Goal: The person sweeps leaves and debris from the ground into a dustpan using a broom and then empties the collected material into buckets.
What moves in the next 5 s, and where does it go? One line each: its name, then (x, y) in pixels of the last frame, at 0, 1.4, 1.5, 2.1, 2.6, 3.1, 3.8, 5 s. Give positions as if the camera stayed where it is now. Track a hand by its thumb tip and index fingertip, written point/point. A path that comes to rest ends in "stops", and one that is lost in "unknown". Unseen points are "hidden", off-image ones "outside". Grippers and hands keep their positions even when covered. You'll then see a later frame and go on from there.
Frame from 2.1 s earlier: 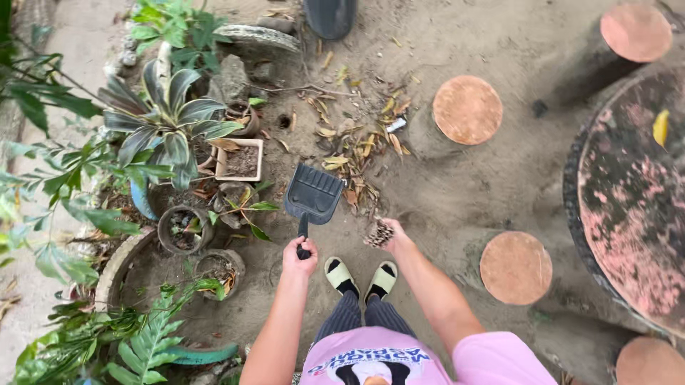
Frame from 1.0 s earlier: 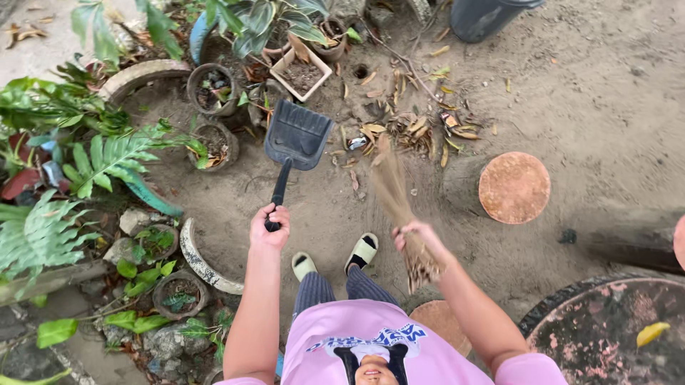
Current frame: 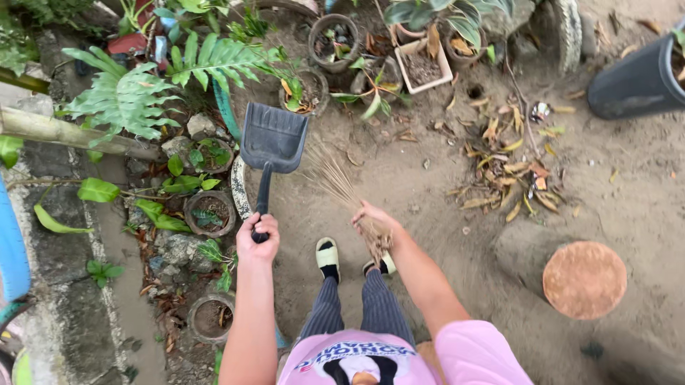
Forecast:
dark gray long-handled dustpan: (273, 141) (217, 130) (197, 138) (164, 131) (171, 137) (186, 120) (247, 109) (351, 127)
brown stick broom: (355, 205) (291, 153) (267, 151) (198, 120) (283, 136) (297, 122) (364, 114) (440, 121)
left hand: (256, 214)/(262, 216) (210, 170)/(215, 173) (197, 173)/(201, 175) (160, 170)/(163, 172) (167, 169)/(170, 172) (181, 156)/(185, 159) (239, 137)/(241, 140) (340, 157)/(342, 161)
right hand: (355, 221)/(354, 209) (286, 146)/(282, 153) (266, 148)/(260, 153) (193, 110)/(187, 113) (278, 138)/(272, 142) (292, 126)/(288, 127) (361, 121)/(360, 119) (449, 133)/(435, 130)

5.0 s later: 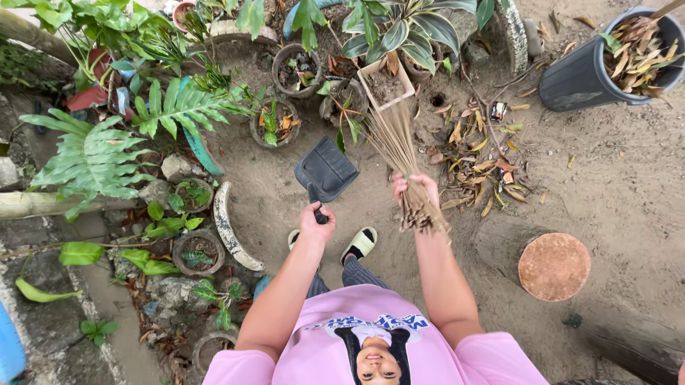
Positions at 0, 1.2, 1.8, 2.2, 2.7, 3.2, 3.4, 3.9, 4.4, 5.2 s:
dark gray long-handled dustpan: (325, 172) (332, 174) (334, 170) (363, 152) (384, 143) (388, 131) (387, 123) (404, 118) (457, 110) (487, 97)
brown stick broom: (405, 166) (409, 189) (419, 188) (461, 187) (455, 221) (413, 235) (424, 199) (452, 227) (495, 179) (554, 206)
left hand: (319, 202)/(322, 206) (321, 209)/(326, 213) (324, 205)/(328, 209) (342, 191)/(348, 195) (353, 169)/(356, 174) (353, 137)/(354, 144) (351, 129)/(352, 135) (370, 125)/(364, 128) (423, 121)/(418, 124) (479, 99)/(473, 97)
right hand: (414, 177)/(402, 173) (408, 193)/(401, 189) (414, 195)/(422, 183) (459, 186)/(456, 187) (450, 221)/(453, 211) (417, 218)/(402, 226) (435, 182)/(429, 181) (454, 221)/(447, 216) (499, 172)/(491, 171) (536, 202)/(557, 207)

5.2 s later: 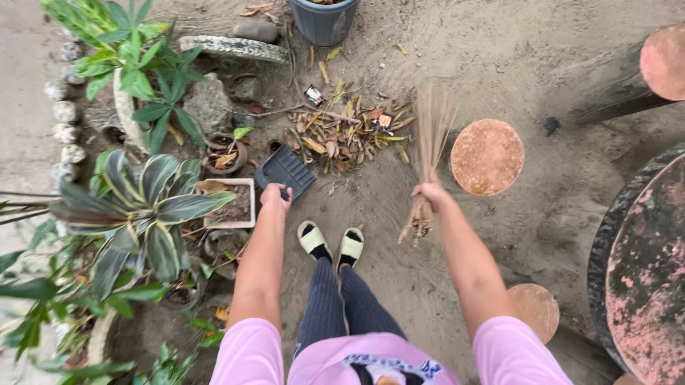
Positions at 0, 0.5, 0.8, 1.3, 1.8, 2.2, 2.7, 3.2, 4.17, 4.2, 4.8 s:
dark gray long-handled dustpan: (285, 173) (293, 159) (291, 162) (276, 167) (285, 57) outside outside outside outside outside outside
brown stick broom: (427, 171) (367, 206) (367, 212) (405, 235) (514, 133) outside outside outside outside outside outside
pile of dry leaves: (348, 130) (323, 138) (312, 146) (291, 133) (295, 10) outside outside outside outside stops
left hand: (283, 185)/(278, 186) (305, 170)/(302, 172) (295, 180)/(293, 180) (274, 198)/(272, 200) (288, 117)/(279, 114) (344, 20)/(330, 15) outside outside outside outside outside
right hand: (413, 192)/(430, 163) (382, 243)/(377, 212) (386, 248)/(376, 215) (433, 264)/(406, 227) (555, 156)/(497, 124) outside outside outside outside outside outside

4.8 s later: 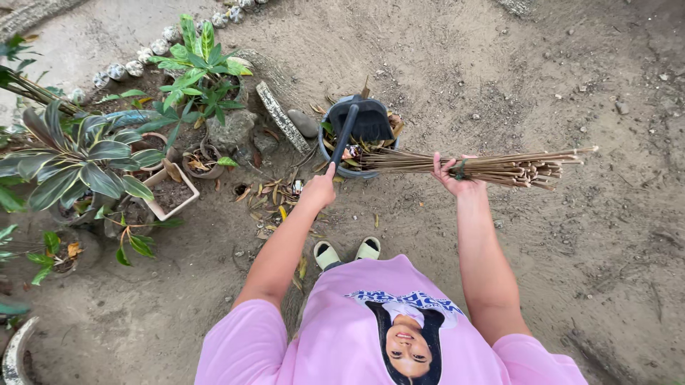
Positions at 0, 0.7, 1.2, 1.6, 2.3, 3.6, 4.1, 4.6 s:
dark gray long-handled dustpan: (356, 123) (344, 137) (329, 122) (348, 148) (219, 195) (244, 193) (246, 221) (244, 238)
brown stick broom: (460, 167) (516, 193) (528, 196) (484, 175) (302, 140) (292, 83) (255, 149) (260, 134)
left hand: (328, 194)/(330, 162) (332, 207)/(327, 179) (309, 216)/(304, 182) (335, 210)/(338, 182) (251, 239)/(235, 233) (268, 214)/(274, 213) (272, 234)/(277, 234) (275, 250)/(281, 249)
right hand: (464, 154)/(446, 159) (533, 183)/(507, 165) (561, 198)/(521, 164) (502, 162)/(472, 139) (282, 132)/(283, 131) (304, 83)/(287, 84) (275, 160)/(275, 160) (280, 124)/(258, 130)

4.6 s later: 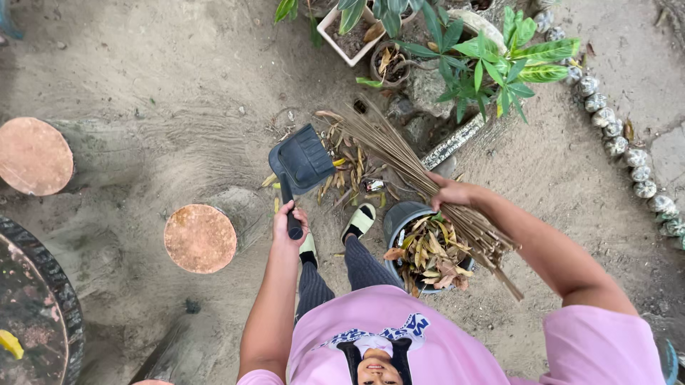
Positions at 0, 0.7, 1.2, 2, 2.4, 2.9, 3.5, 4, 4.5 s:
dark gray long-handled dustpan: (301, 163) (311, 180) (314, 163) (310, 174) (300, 191) (275, 222) (274, 244) (271, 227) (279, 193)
brown stick broom: (423, 180) (432, 169) (416, 160) (426, 183) (404, 222) (387, 254) (372, 280) (378, 240) (334, 228)
small white printed wrapper: (374, 185) (374, 185) (374, 185) (374, 185) (374, 185) (374, 185) (374, 185) (374, 185) (328, 164)
left hand: (291, 201)/(294, 208) (305, 203)/(307, 209) (305, 193)/(308, 200) (294, 205)/(298, 212) (277, 221)/(279, 227) (258, 238)/(257, 243) (255, 261)/(262, 265) (252, 244)/(260, 247) (267, 201)/(275, 204)
right hand: (436, 210)/(428, 171) (443, 195)/(434, 160) (422, 182)/(410, 150) (414, 207)/(417, 181) (394, 227)/(399, 213) (380, 274)/(388, 253) (373, 290)/(367, 284) (367, 261)/(376, 236) (327, 253)/(341, 230)

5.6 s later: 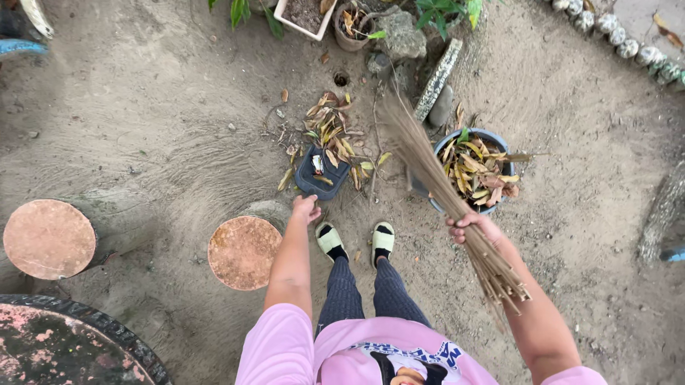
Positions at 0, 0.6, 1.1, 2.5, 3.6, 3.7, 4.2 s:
dark gray long-handled dustpan: (320, 174) (324, 173) (323, 175) (335, 154) stops
brown stick broom: (449, 201) (483, 202) (473, 179) (408, 138) (357, 103) (354, 102) (320, 105)
small white printed wrapper: (317, 164) (319, 164) (316, 174) (325, 150) stops
left hand: (317, 192)/(304, 191) (325, 191)/(309, 186) (337, 192)/(317, 184) (334, 168)/(319, 161) (315, 111)/(294, 106) (332, 106)/(309, 99) (333, 111)/(330, 111)
right hand: (460, 226)/(447, 201) (500, 230)/(480, 210) (478, 207)/(474, 179) (404, 178)/(410, 156) (371, 137)/(374, 115) (368, 134)/(370, 113) (389, 128)/(395, 123)

